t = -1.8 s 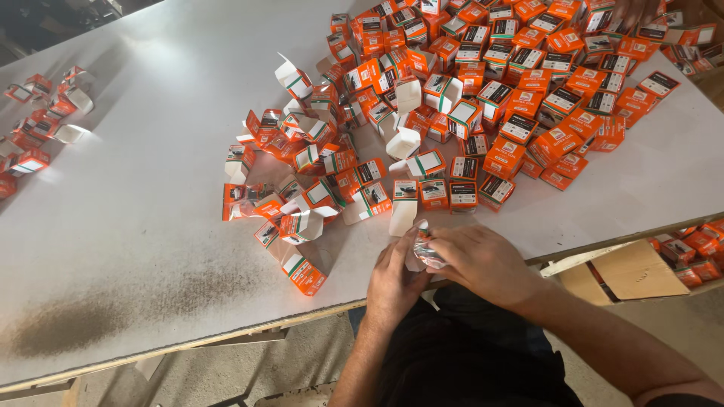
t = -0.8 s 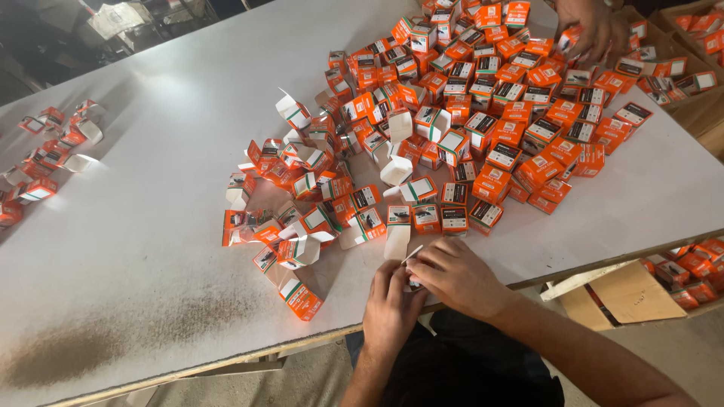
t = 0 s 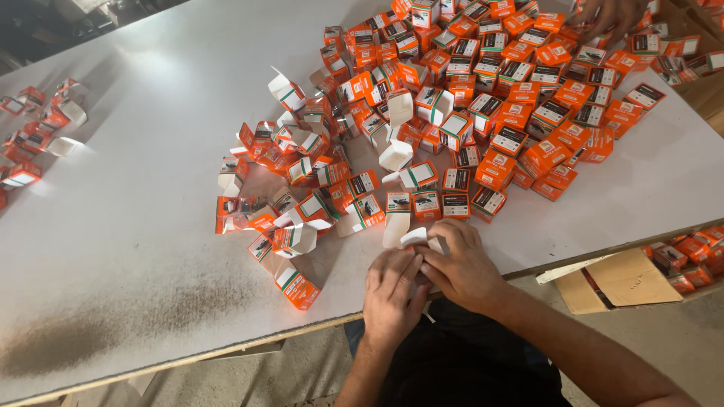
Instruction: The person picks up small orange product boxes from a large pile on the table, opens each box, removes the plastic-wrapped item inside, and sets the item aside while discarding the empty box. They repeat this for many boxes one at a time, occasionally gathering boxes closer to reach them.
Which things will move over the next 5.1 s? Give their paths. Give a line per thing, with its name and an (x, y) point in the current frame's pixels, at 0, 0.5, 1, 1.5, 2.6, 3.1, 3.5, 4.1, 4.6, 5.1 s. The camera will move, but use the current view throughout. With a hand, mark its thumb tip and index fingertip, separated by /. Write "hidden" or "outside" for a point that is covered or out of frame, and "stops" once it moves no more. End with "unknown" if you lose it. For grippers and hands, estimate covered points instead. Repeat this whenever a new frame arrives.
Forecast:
small orange product box: (420, 253) (422, 252) (425, 269) (423, 264) (559, 77) (547, 90) stops
small orange product box: (297, 288) (297, 288) (297, 288) (297, 288) (297, 288) (297, 288) (316, 298) (410, 278) (405, 275) (406, 264)
plastic-wrapped item with orange label: hidden hidden hidden hidden (278, 149) (395, 276) (414, 272) (436, 265) (451, 264) (466, 263)
left hand: (422, 285)/(416, 259) (424, 278)/(419, 261) (420, 282)/(402, 267) (423, 286)/(418, 277) (290, 149)/(274, 136) (390, 294)/(373, 259) (328, 298)/(292, 276) (408, 305)/(403, 276) (394, 300)/(386, 295) (408, 282)/(391, 251)
right hand: (425, 269)/(418, 248) (432, 273)/(426, 249) (435, 286)/(425, 262) (433, 288)/(429, 270) (574, 78)/(579, 60) (382, 295)/(377, 249) (411, 270)/(413, 263) (435, 271)/(426, 248) (421, 267)/(420, 252) (456, 283)/(442, 259)

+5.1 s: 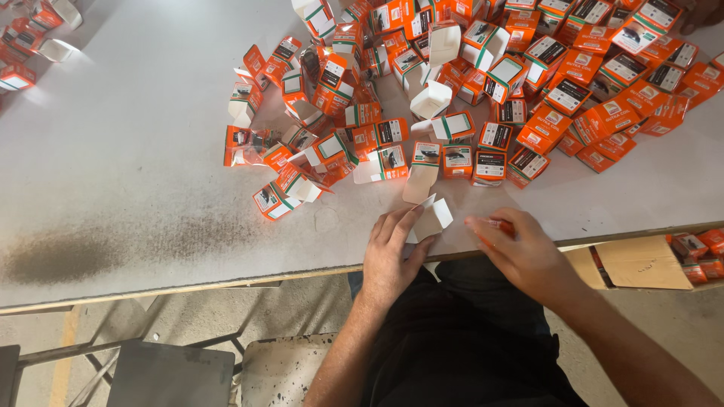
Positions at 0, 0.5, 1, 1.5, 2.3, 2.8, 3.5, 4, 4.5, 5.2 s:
small orange product box: (429, 222) (419, 224) (424, 222) (426, 221) (436, 225) (431, 230) (580, 168) stops
small orange product box: (333, 150) (333, 150) (333, 150) (333, 150) (333, 150) (333, 150) (333, 150) (333, 150) (355, 167) (441, 233)
plastic-wrapped item with orange label: (498, 228) (424, 226) (424, 227) (423, 226) hidden hidden hidden hidden hidden hidden
plastic-wrapped item with orange label: (242, 147) (242, 147) (242, 147) (242, 147) (242, 147) (242, 147) (246, 145) (423, 245) (481, 222) (489, 214)
left hand: (430, 240)/(418, 206) (426, 245)/(419, 203) (429, 243)/(423, 206) (429, 247)/(409, 225) (439, 246)/(423, 234) (438, 242)/(422, 227) (244, 144)/(236, 125) (411, 256)/(425, 227) (361, 171)/(354, 129) (449, 262)/(427, 235)
right hand: (481, 248)/(473, 221) (443, 244)/(421, 224) (433, 229)/(428, 219) (430, 239)/(427, 214) (444, 231)/(443, 204) (439, 241)/(438, 225) (574, 194)/(579, 176) (412, 252)/(414, 211) (459, 220)/(459, 211) (455, 221)/(468, 223)

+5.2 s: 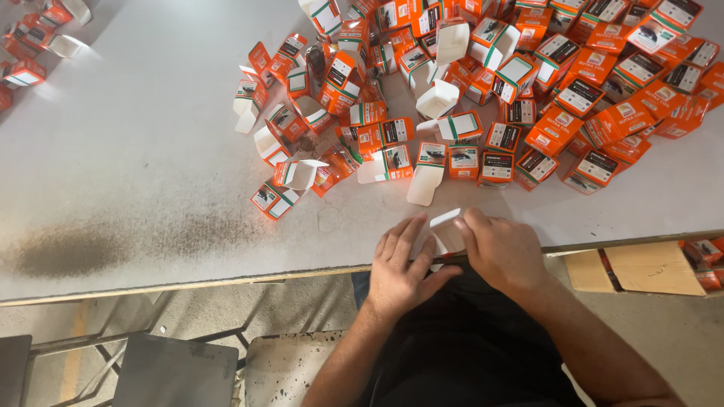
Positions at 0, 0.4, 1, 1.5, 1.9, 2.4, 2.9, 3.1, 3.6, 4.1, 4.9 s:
small orange product box: (446, 235) (444, 221) (445, 219) (443, 218) (445, 218) (447, 213) (450, 220) (450, 227) (447, 221) (571, 183) (568, 186)
plastic-wrapped item with orange label: (495, 218) (500, 213) (446, 225) (441, 227) (444, 229) hidden hidden hidden hidden hidden hidden
plastic-wrapped item with orange label: (331, 172) (331, 172) (331, 172) (331, 172) (331, 172) (331, 172) (331, 172) (331, 172) (331, 172) (331, 158) (467, 235)
left hand: (453, 265)/(431, 238) (453, 239)/(439, 203) (443, 241)/(437, 211) (448, 240)/(436, 214) (446, 244)/(436, 220) (442, 238)/(448, 221) (448, 241)/(439, 232) (441, 241)/(427, 230) (446, 243)/(445, 233) (321, 172)/(321, 161) (291, 204)/(258, 182)
right hand: (459, 224)/(473, 226) (492, 229)/(491, 197) (445, 239)/(450, 210) (445, 229)/(444, 215) (450, 219)/(451, 208) (466, 229)/(457, 208) (462, 220)/(445, 204) (457, 250)/(451, 217) (454, 243)/(443, 217) (570, 204)/(582, 178) (463, 237)/(449, 232)

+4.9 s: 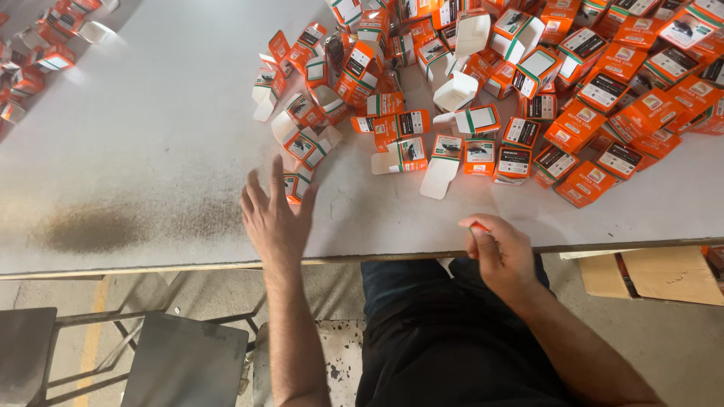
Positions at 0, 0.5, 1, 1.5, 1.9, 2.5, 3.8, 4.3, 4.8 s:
small orange product box: (292, 188) (451, 212) (469, 228) (461, 210) (452, 215) (458, 209) (464, 203) (470, 202) (465, 205)
plastic-wrapped item with orange label: (480, 230) (465, 215) (491, 221) (526, 216) (471, 194) (461, 206) (466, 209) (471, 210) hidden
left hand: (306, 191)/(275, 167) (456, 257)/(443, 210) (467, 262)/(450, 243) (458, 235)/(455, 193) (458, 238)/(449, 191) (456, 235)/(450, 202) (459, 230)/(460, 211) (458, 229)/(465, 199) (462, 235)/(464, 216)
right hand: (475, 230)/(462, 225) (462, 217)/(462, 205) (486, 223)/(487, 213) (505, 235)/(536, 185) (484, 238)/(464, 207) (469, 231)/(467, 207) (475, 220)/(475, 197) (486, 214)/(492, 184) (473, 216)/(474, 196)

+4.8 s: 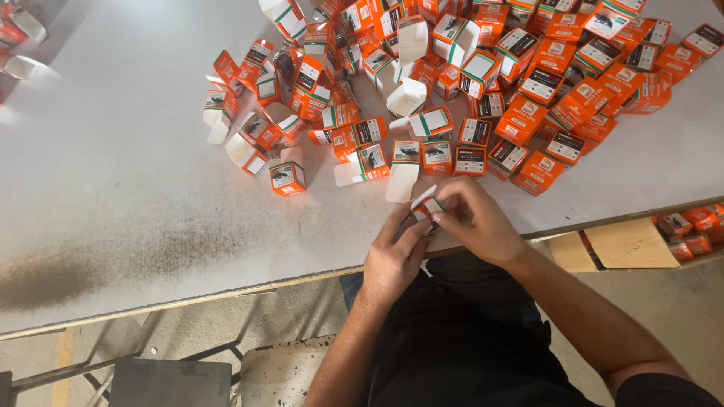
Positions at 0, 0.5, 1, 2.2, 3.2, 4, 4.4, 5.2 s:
small orange product box: (427, 209) (431, 216) (427, 215) (616, 146) stops
small orange product box: (287, 176) (287, 176) (287, 176) (287, 176) (419, 236) (413, 220) (407, 209) (422, 212)
plastic-wrapped item with orange label: hidden hidden hidden (443, 192) (447, 226) (451, 226) (411, 215) (424, 220)
left hand: (430, 238)/(428, 220) (427, 237)/(408, 215) (426, 235)/(424, 223) (446, 214)/(439, 177) (424, 264)/(410, 231) (419, 243)/(401, 208) (420, 242)/(400, 194) (426, 239)/(409, 207)
right hand: (438, 218)/(436, 198) (436, 233)/(428, 210) (444, 237)/(427, 217) (430, 244)/(448, 189) (425, 226)/(426, 200) (453, 244)/(455, 208) (428, 243)/(416, 218) (430, 227)/(429, 205)

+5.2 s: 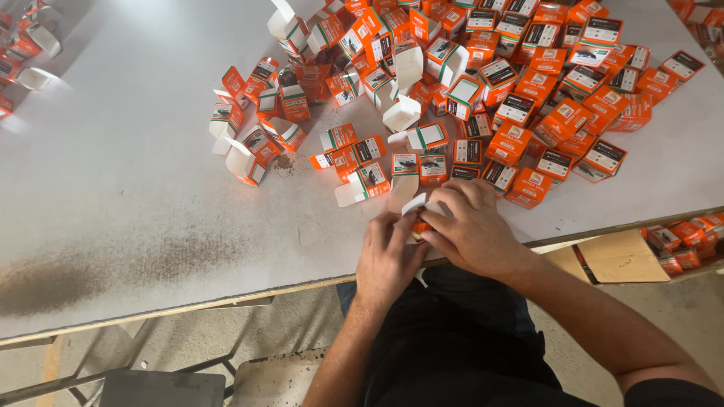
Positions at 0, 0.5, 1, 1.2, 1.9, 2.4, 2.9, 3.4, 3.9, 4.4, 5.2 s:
small orange product box: (419, 220) (420, 216) (416, 217) (417, 215) (416, 225) (423, 224) (421, 223) (657, 157) (636, 142) stops
small orange product box: (405, 167) (405, 167) (405, 167) (405, 167) (405, 167) (405, 167) (405, 167) (405, 167) (405, 167) (405, 167) (423, 234)
plastic-wrapped item with orange label: (313, 81) (313, 81) (313, 81) (313, 81) (313, 81) (313, 81) (313, 81) (313, 81) (314, 67) (459, 216) (451, 238)
left hand: (422, 247)/(406, 215) (418, 244)/(416, 216) (414, 249)/(417, 221) (414, 244)/(415, 222) (421, 247)/(409, 226) (422, 245)/(402, 217) (412, 247)/(414, 237) (385, 229)/(393, 209) (315, 87)/(314, 87) (440, 240)/(459, 226) (419, 253)/(418, 229)
right hand: (427, 235)/(425, 213) (433, 222)/(436, 194) (428, 227)/(422, 211) (421, 219)/(432, 199) (420, 229)/(414, 217) (430, 241)/(420, 216) (435, 246)/(420, 222) (668, 170)/(686, 156) (566, 213)/(571, 205) (454, 226)/(456, 193) (428, 243)/(442, 211)

